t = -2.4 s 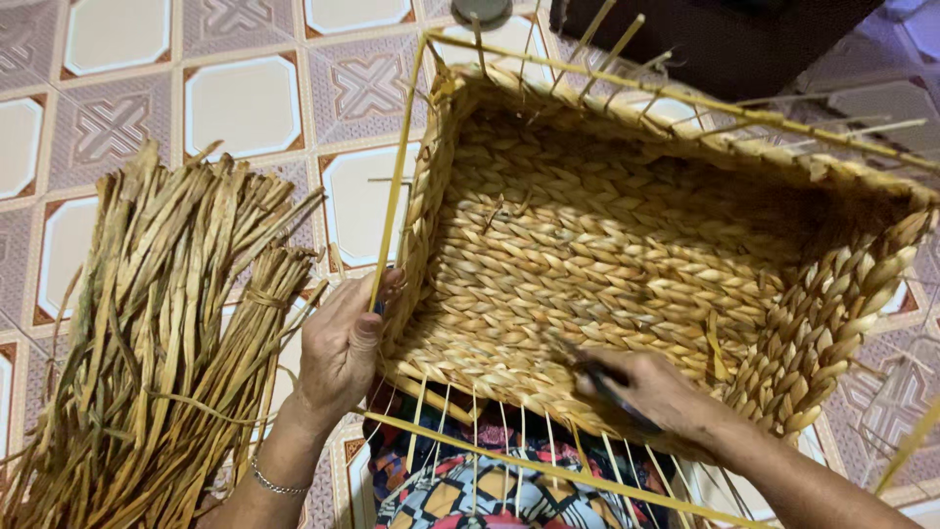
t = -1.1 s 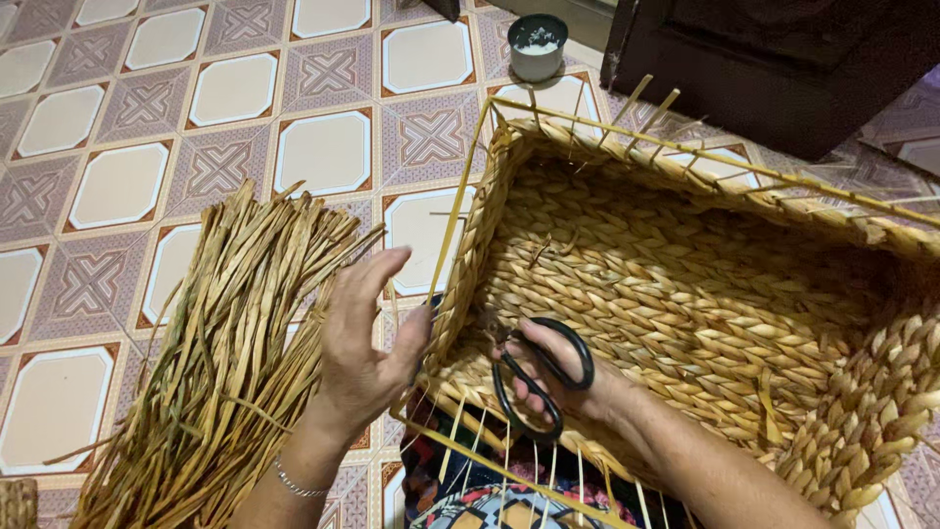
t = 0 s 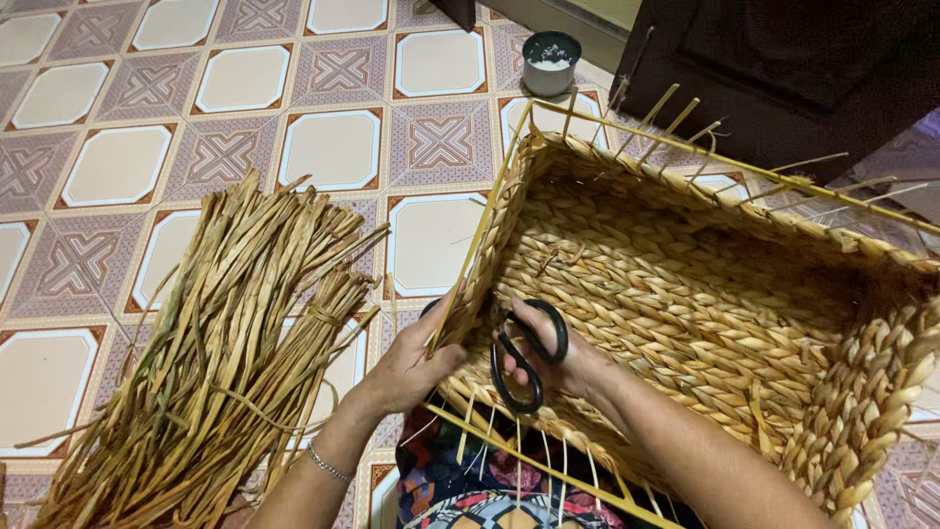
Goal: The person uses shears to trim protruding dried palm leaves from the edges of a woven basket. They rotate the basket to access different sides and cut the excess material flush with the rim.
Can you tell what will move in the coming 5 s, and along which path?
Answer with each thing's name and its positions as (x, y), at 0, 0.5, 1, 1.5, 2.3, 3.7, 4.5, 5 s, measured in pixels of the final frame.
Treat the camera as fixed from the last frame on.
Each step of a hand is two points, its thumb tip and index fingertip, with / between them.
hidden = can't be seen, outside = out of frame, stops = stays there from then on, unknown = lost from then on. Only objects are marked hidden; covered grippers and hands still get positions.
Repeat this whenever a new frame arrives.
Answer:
woven rectangular basket: (683, 316) (683, 310) (683, 311) (683, 311) (682, 311) (674, 306) (666, 301) (665, 302)
black-handled shears: (520, 347) (518, 348) (524, 353) (535, 360) (533, 355) (532, 354) (538, 375) (540, 360)
right hand: (517, 302)/(506, 342) (516, 304)/(503, 345) (518, 313)/(506, 344) (523, 323)/(526, 362) (519, 326)/(529, 364) (509, 325)/(515, 365) (518, 381)/(529, 358) (517, 339)/(543, 378)

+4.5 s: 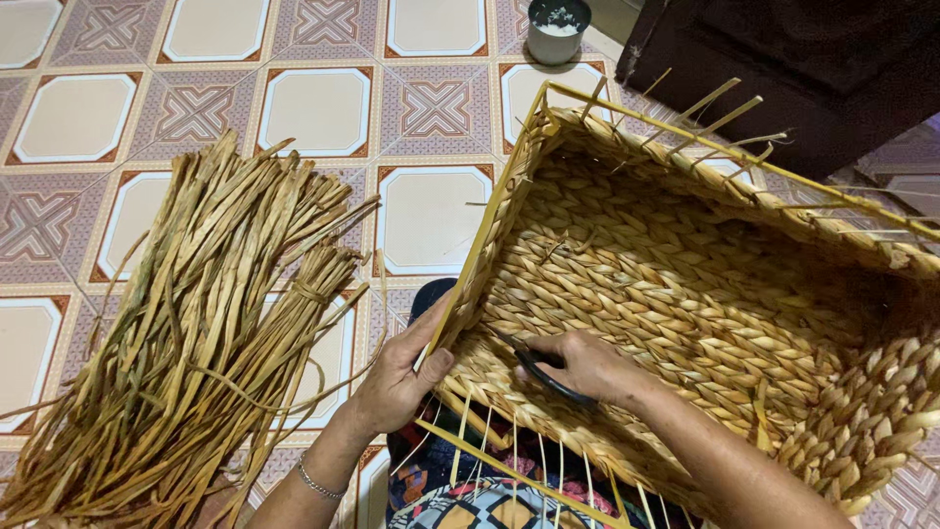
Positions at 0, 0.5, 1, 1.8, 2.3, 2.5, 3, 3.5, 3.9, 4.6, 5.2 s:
woven rectangular basket: (690, 306) (689, 307) (688, 306) (686, 307) (685, 307) (684, 305) (687, 304) (689, 314) (669, 326) (648, 337) (631, 330)
black-handled shears: (538, 367) (540, 353) (542, 347) (540, 349) (541, 353) (545, 352) (535, 383) (693, 334) outside outside outside
left hand: (452, 354)/(459, 294) (452, 355)/(458, 295) (452, 356)/(459, 296) (451, 354)/(457, 296) (450, 356)/(455, 297) (445, 360)/(456, 300) (448, 358)/(455, 298) (444, 347)/(449, 291) (424, 353)/(429, 302) (422, 336)/(430, 283) (426, 298)/(431, 253)
right hand: (517, 375)/(527, 349) (518, 330)/(542, 370) (517, 334)/(547, 364) (514, 339)/(542, 364) (521, 338)/(546, 373) (523, 335)/(546, 372) (517, 393)/(512, 381) (675, 342)/(671, 313) outside outside outside

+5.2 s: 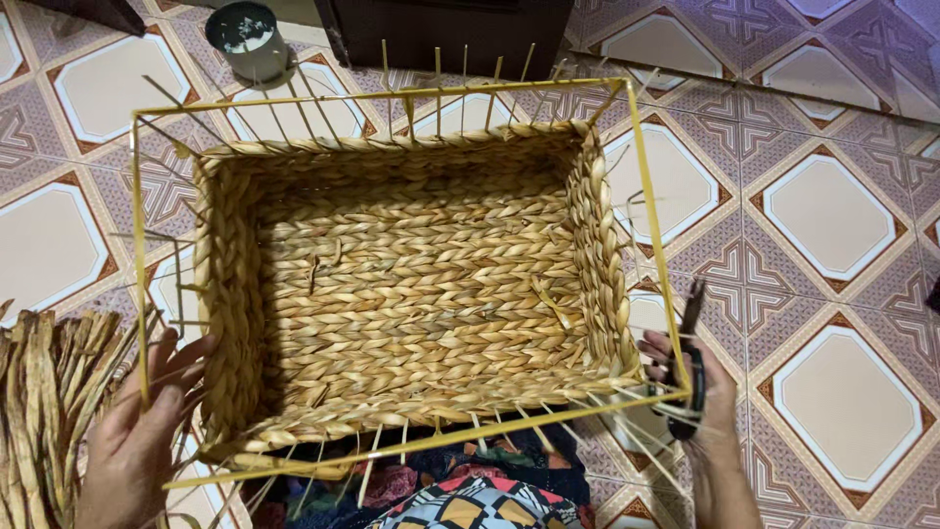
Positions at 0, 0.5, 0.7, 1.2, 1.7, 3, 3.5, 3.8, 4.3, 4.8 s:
woven rectangular basket: (411, 287) (427, 272) (420, 278) (381, 248) (373, 251) (381, 249) (388, 250) (393, 253) (396, 249) (429, 233)
black-handled shears: (687, 364) (641, 294) (624, 247) (584, 206) (578, 241) (555, 282) (485, 255) (473, 256) (462, 261) (512, 253)
left hand: (176, 385)/(173, 333) (159, 283)/(231, 280) (188, 291)/(194, 260) (224, 284)/(138, 240) (474, 305)/(461, 284) (396, 262)/(395, 241) (397, 229)/(406, 228) (402, 227)/(400, 226) (396, 217)/(395, 220) (73, 312)/(60, 311)
right hand: (684, 353)/(669, 336) (627, 295)/(636, 265) (610, 243)/(614, 221) (570, 197)/(570, 184) (573, 249)/(584, 208) (533, 310)/(544, 245) (483, 281)/(471, 218) (467, 280)/(453, 221) (457, 281)/(445, 227) (510, 273)/(505, 217)

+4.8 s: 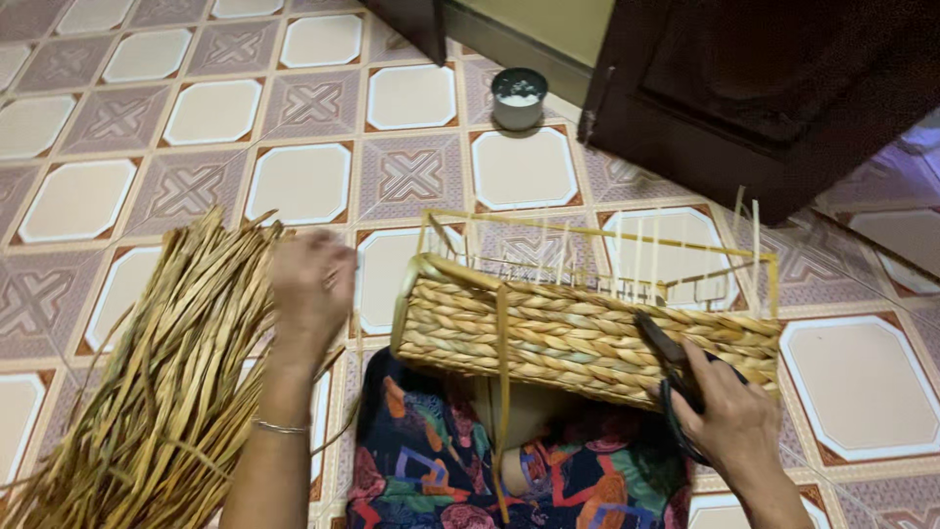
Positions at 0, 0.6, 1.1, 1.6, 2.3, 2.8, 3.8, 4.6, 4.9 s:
woven rectangular basket: (587, 316) (591, 308) (592, 304) (589, 313) (577, 287) (571, 290) stops
black-handled shears: (679, 376) (682, 351) (682, 342) (676, 359) (678, 290) (536, 382) (537, 370) (548, 365) (523, 364)
left hand: (354, 252)/(348, 247) (399, 300)/(396, 275) (494, 426)/(493, 371) (258, 410)/(269, 382) (413, 321)/(400, 295) (422, 323)/(415, 325) (419, 366)/(422, 348) (462, 327)/(464, 331) (440, 339)/(448, 343)
right hand: (666, 393)/(689, 342) (664, 366)/(694, 322) (662, 354)/(697, 312) (658, 376)/(688, 335) (659, 302)/(687, 266) (525, 378)/(518, 381) (515, 376)/(509, 357) (527, 371)/(520, 357) (502, 370)/(502, 356)

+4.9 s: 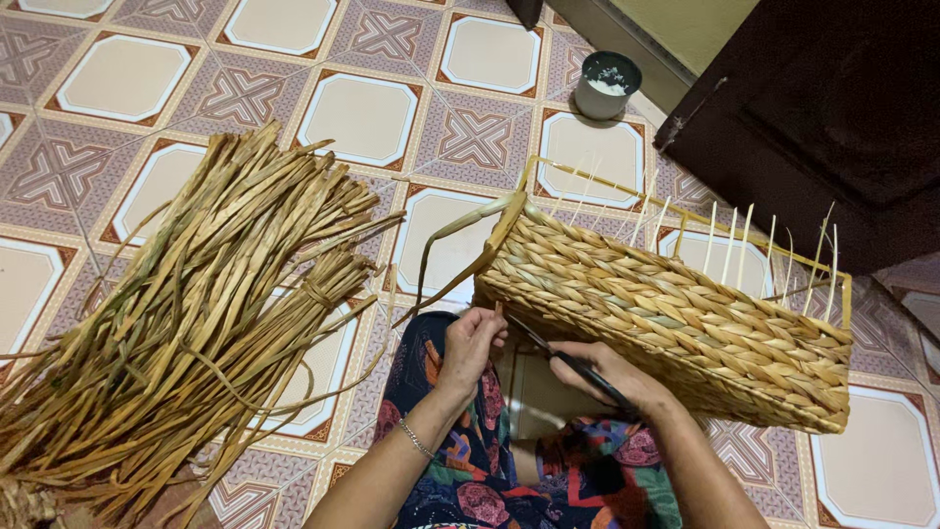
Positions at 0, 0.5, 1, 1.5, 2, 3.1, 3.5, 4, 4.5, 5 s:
woven rectangular basket: (668, 309) (668, 309) (668, 309) (650, 292) (670, 272) (589, 259) (683, 278) (661, 294) (630, 293) (655, 299)
black-handled shears: (576, 367) (556, 359) (770, 440) (820, 441) (786, 380) (734, 396) (724, 408) (777, 447) (833, 486) (819, 448)
left hand: (498, 321)/(504, 327) (491, 322)/(496, 328) (480, 308)/(470, 285) (479, 281)/(467, 249) (511, 287)/(497, 235) (666, 318)/(662, 300) (749, 344)/(766, 306) (739, 360)/(741, 347) (776, 370)/(779, 369) (791, 366)/(791, 362)
right hand: (556, 369)/(553, 354) (533, 341)/(543, 371) (759, 421)/(757, 402) (849, 429)/(825, 410) (772, 360)/(811, 311) (729, 372)/(732, 362) (729, 392)/(722, 392) (775, 440)/(789, 423) (789, 483)/(855, 447) (786, 447)/(840, 402)

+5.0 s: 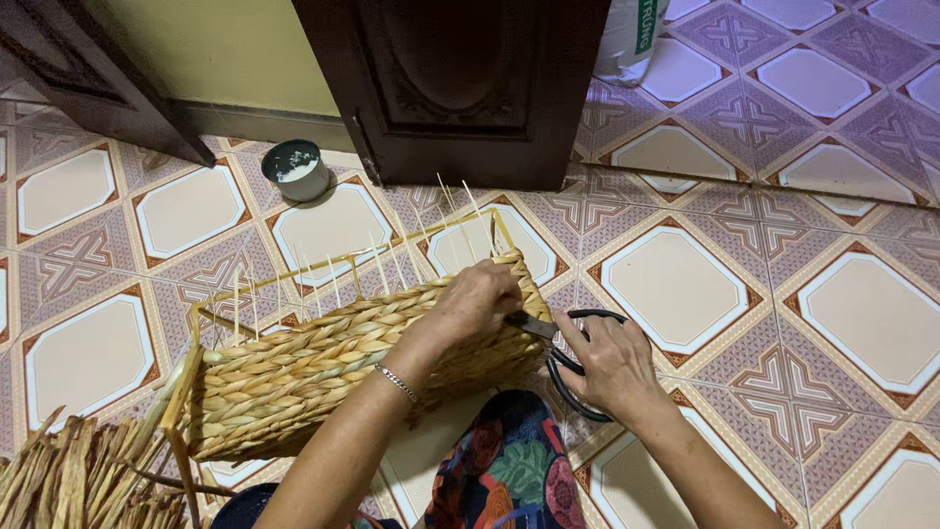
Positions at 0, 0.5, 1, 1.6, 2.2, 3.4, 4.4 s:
woven rectangular basket: (364, 350) (363, 347) (364, 351) (363, 352) (363, 351) (326, 337) (162, 387)
black-handled shears: (570, 350) (571, 346) (562, 350) (562, 353) (562, 354) (529, 286) (374, 316)
left hand: (515, 305)/(513, 302) (519, 307)/(518, 304) (509, 298)/(508, 305) (503, 298)/(502, 301) (497, 293)/(500, 295) (223, 417)/(197, 389) outside
right hand: (556, 365)/(555, 307) (551, 366)/(552, 304) (546, 369)/(550, 312) (547, 367)/(546, 309) (540, 373)/(546, 312) (511, 271)/(506, 247) (350, 315)/(346, 291)

